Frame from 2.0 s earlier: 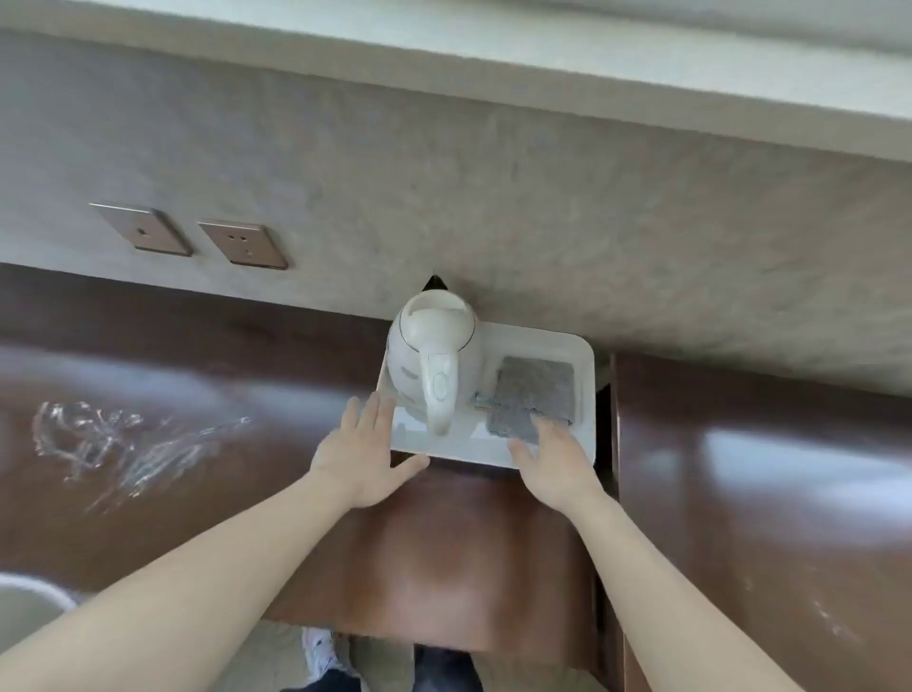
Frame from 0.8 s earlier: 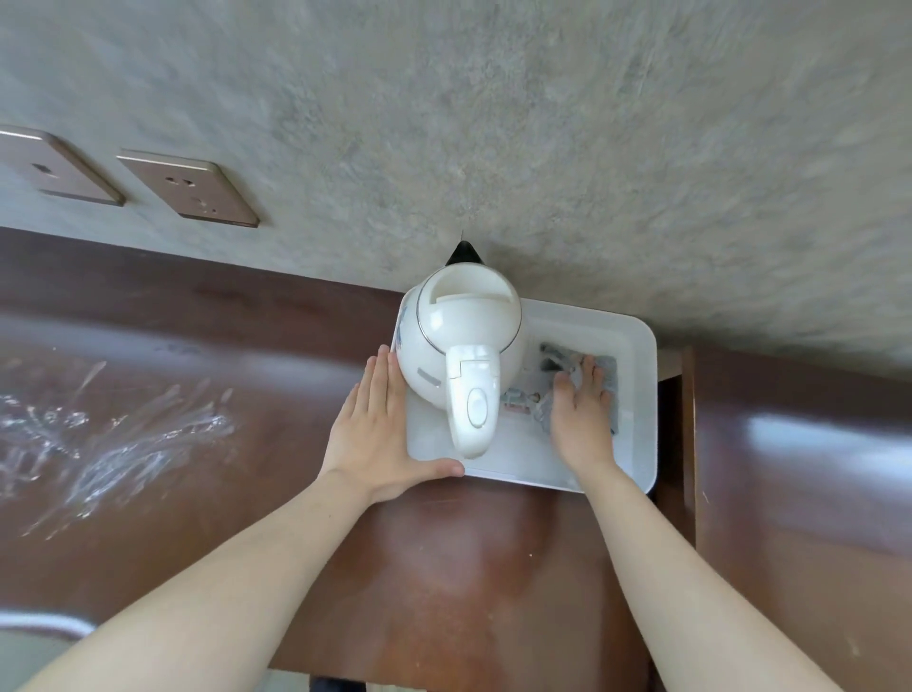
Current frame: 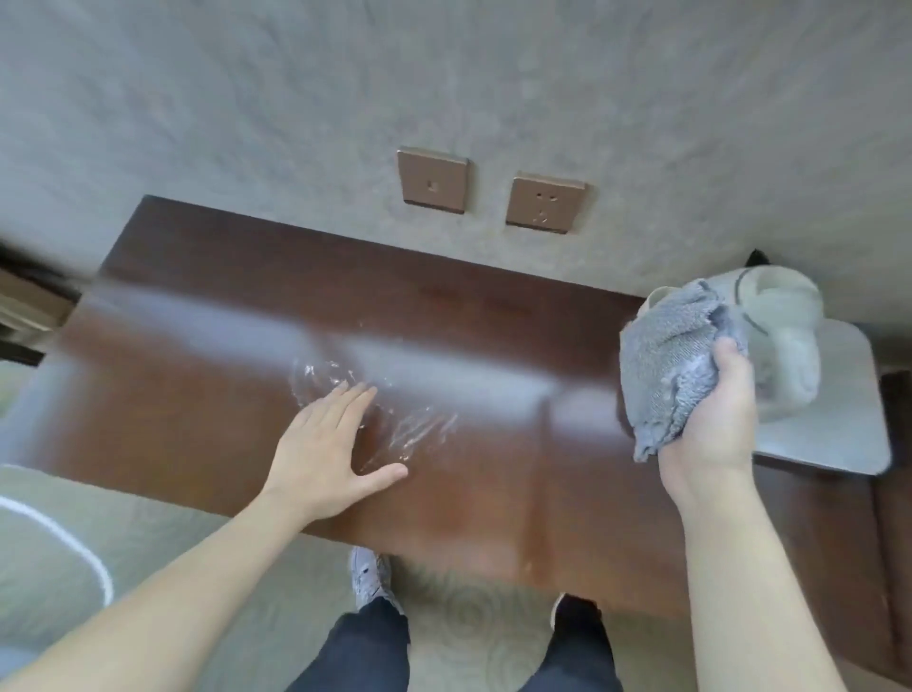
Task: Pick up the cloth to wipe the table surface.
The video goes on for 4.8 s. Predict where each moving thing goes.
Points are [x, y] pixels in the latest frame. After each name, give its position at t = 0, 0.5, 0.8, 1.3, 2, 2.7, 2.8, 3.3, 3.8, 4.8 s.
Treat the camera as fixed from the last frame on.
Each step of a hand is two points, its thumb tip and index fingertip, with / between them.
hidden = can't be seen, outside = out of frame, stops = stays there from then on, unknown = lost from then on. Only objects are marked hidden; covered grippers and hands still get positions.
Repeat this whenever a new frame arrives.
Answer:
grey cleaning cloth: [677, 365] [454, 442] [462, 476] [372, 503] [466, 405] [473, 331] [459, 335] [401, 419] [467, 325] [385, 431]
left hand: [404, 463]/[369, 388] [320, 455]/[274, 388] [327, 448]/[280, 386] stops
right hand: [713, 335]/[679, 316] [475, 435]/[451, 438] [479, 483]/[483, 460] [351, 499]/[399, 468] [446, 377]/[505, 369] [437, 310]/[485, 291] [422, 320]/[465, 293] [375, 420]/[391, 377] [441, 309]/[467, 282] [371, 435]/[363, 397]

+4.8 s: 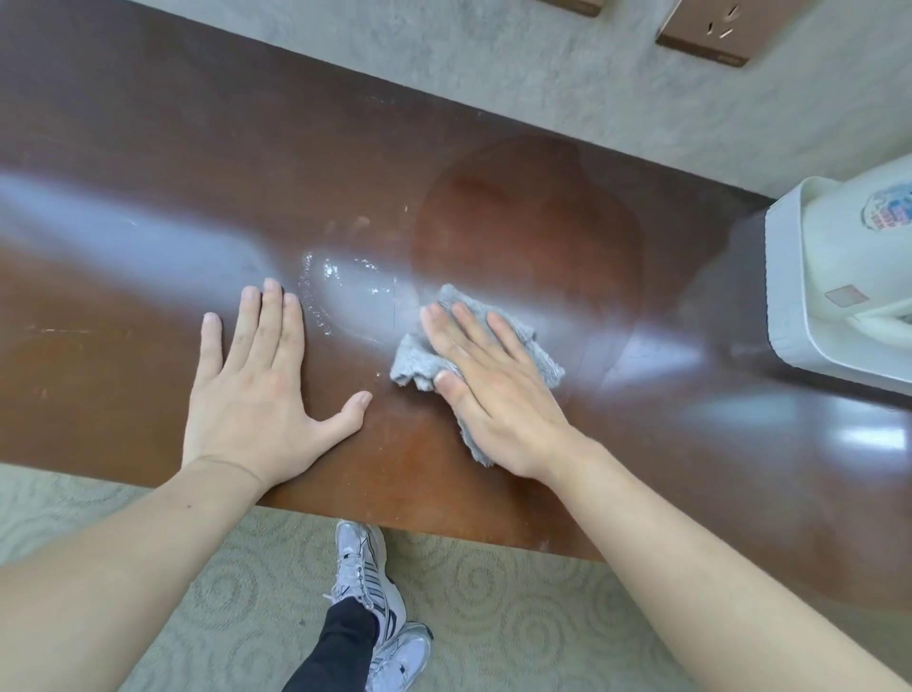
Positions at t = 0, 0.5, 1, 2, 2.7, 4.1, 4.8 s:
grey cleaning cloth: [475, 362] [509, 210] [409, 159] [418, 384] [415, 190] [394, 136] [342, 443]
left hand: [361, 390]/[278, 303] [363, 386]/[280, 302] [362, 391]/[283, 304] [277, 315]/[243, 246] [273, 298]/[241, 224] [269, 301]/[237, 229] [258, 283]/[240, 228]
right hand: [444, 369]/[427, 312] [491, 177]/[504, 135] [383, 142]/[371, 94] [387, 368]/[436, 317] [366, 181]/[412, 143] [345, 128]/[376, 89] [279, 459]/[333, 403]

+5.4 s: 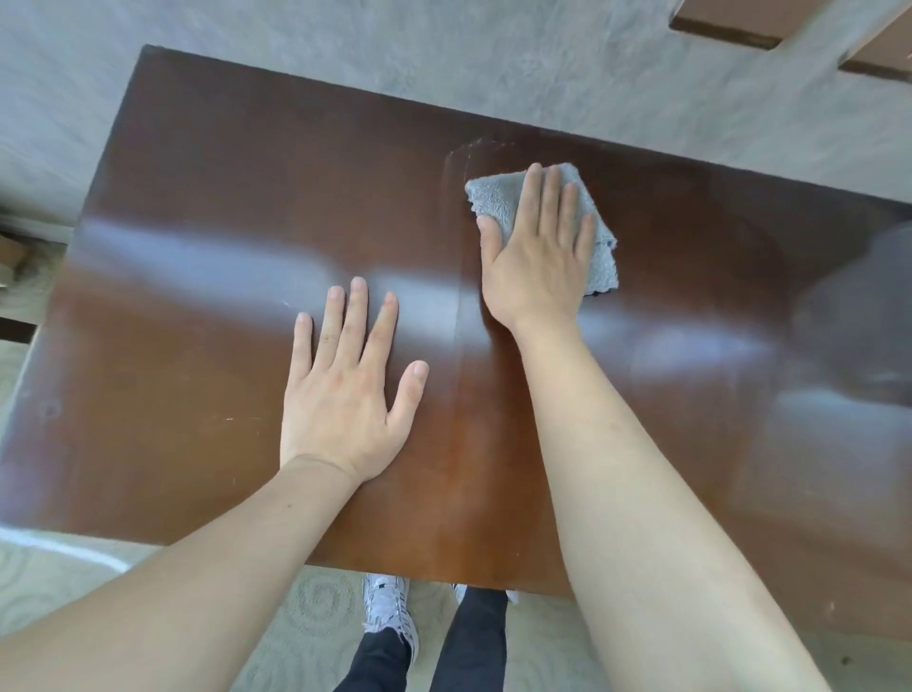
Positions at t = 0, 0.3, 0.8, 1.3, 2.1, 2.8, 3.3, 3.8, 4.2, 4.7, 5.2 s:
grey cleaning cloth: [544, 230] [547, 181] [506, 299] [476, 188] [501, 401] [522, 436] [678, 273] [657, 410] [760, 313] [838, 364] [826, 377]
left hand: [413, 358]/[382, 297] [418, 359]/[382, 301] [415, 362]/[379, 304] [416, 364]/[379, 301] [396, 361]/[377, 299] [399, 361]/[379, 298] [398, 361]/[378, 300] [404, 367]/[381, 326] [553, 359]/[537, 317] [712, 358]/[694, 285] [717, 353]/[696, 286]
right hand: [493, 218]/[544, 172] [512, 146]/[542, 123] [467, 317]/[469, 264] [435, 174]/[453, 129] [450, 418]/[469, 354] [468, 464]/[502, 406] [630, 266]/[676, 234] [600, 412]/[640, 369] [705, 314]/[746, 280] [789, 357]/[828, 329] [772, 380]/[816, 348]

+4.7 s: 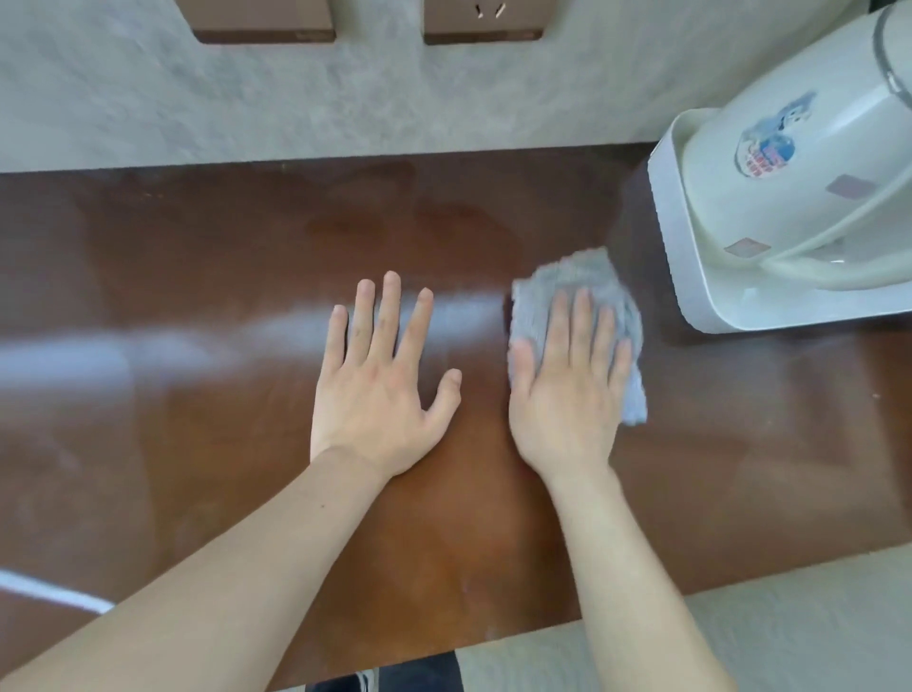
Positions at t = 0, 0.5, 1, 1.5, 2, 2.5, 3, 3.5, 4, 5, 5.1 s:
grey cleaning cloth: [577, 335] [557, 357] [631, 257] [549, 505] [629, 293] [535, 205] [599, 222] [533, 502] [610, 361] [587, 481] [677, 440]
right hand: [528, 342]/[568, 298] [503, 377]/[548, 326] [586, 257]/[625, 220] [488, 521]/[536, 470] [576, 294]/[624, 257] [494, 205]/[527, 160] [562, 230]/[587, 187] [473, 510]/[524, 462] [560, 362]/[608, 320] [536, 494]/[572, 440] [635, 438]/[679, 396]

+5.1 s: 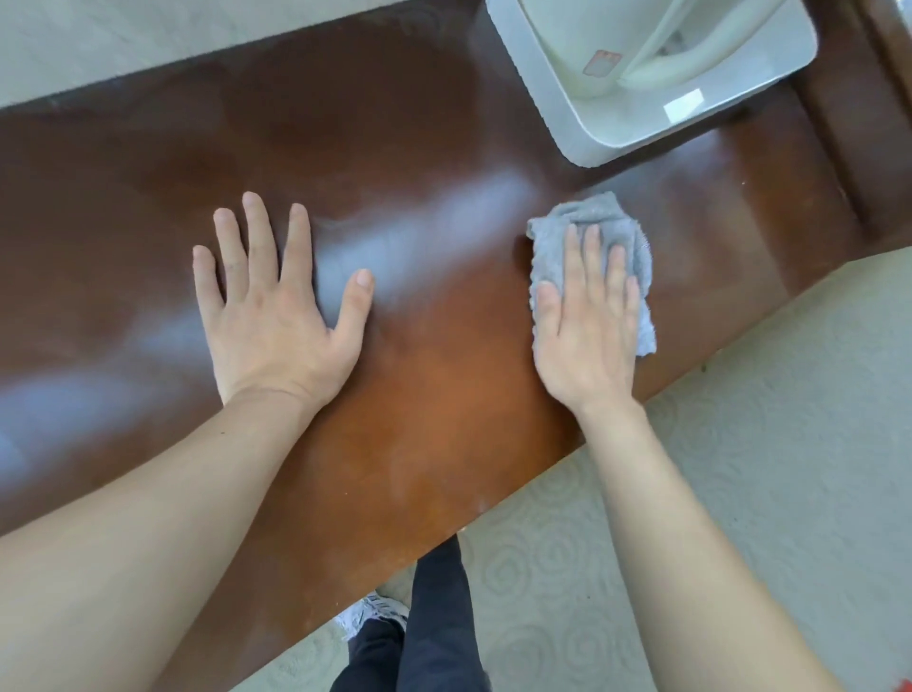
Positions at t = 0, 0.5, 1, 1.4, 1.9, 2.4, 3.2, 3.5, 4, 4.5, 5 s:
grey cleaning cloth: [590, 274] [501, 364] [670, 305] [496, 317] [532, 304] [511, 221] [463, 159] [437, 74] [440, 248] [293, 670] hidden
left hand: [355, 270]/[286, 207] [357, 270]/[283, 205] [356, 271]/[282, 206] [353, 269]/[285, 207] [354, 272]/[280, 208] [354, 270]/[282, 204] [353, 269]/[279, 210] [354, 272]/[279, 213] [310, 264]/[267, 232] outside unknown
right hand: [553, 285]/[581, 234] [439, 392]/[487, 335] [619, 293]/[668, 263] [444, 369]/[466, 301] [473, 326]/[514, 270] [459, 246]/[488, 187] [414, 182]/[434, 121] [388, 101]/[405, 38] [432, 296]/[393, 250] [282, 585]/[227, 645] unknown

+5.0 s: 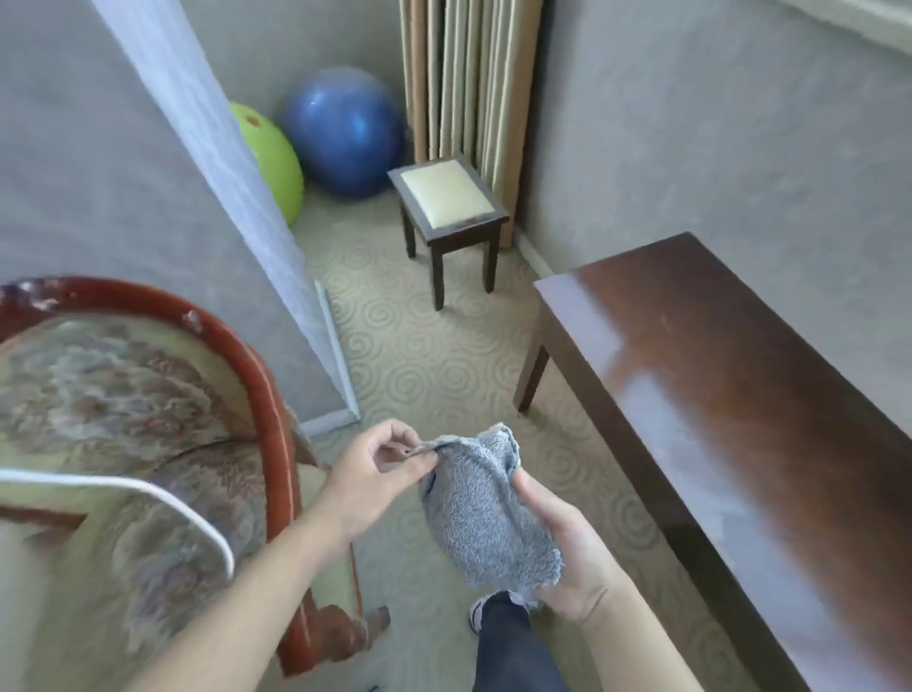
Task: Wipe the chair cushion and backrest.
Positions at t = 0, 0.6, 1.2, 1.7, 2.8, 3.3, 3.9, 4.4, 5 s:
grey cleaning cloth: [487, 511] outside outside outside [220, 526] [169, 547] [236, 559] [164, 566] [161, 585]
left hand: [431, 464]/[418, 460] outside outside outside/[2, 678] [165, 590]/[110, 573] [166, 594]/[110, 572] [150, 615]/[102, 581] [155, 618]/[109, 580] [144, 629]/[93, 598]
right hand: [503, 470]/[465, 465] [101, 633]/[53, 667] [115, 670]/outside [55, 680]/outside [191, 544]/[199, 517] [148, 584]/[143, 561] [234, 564]/[249, 571] [140, 581]/[156, 554] [164, 619]/[151, 599]

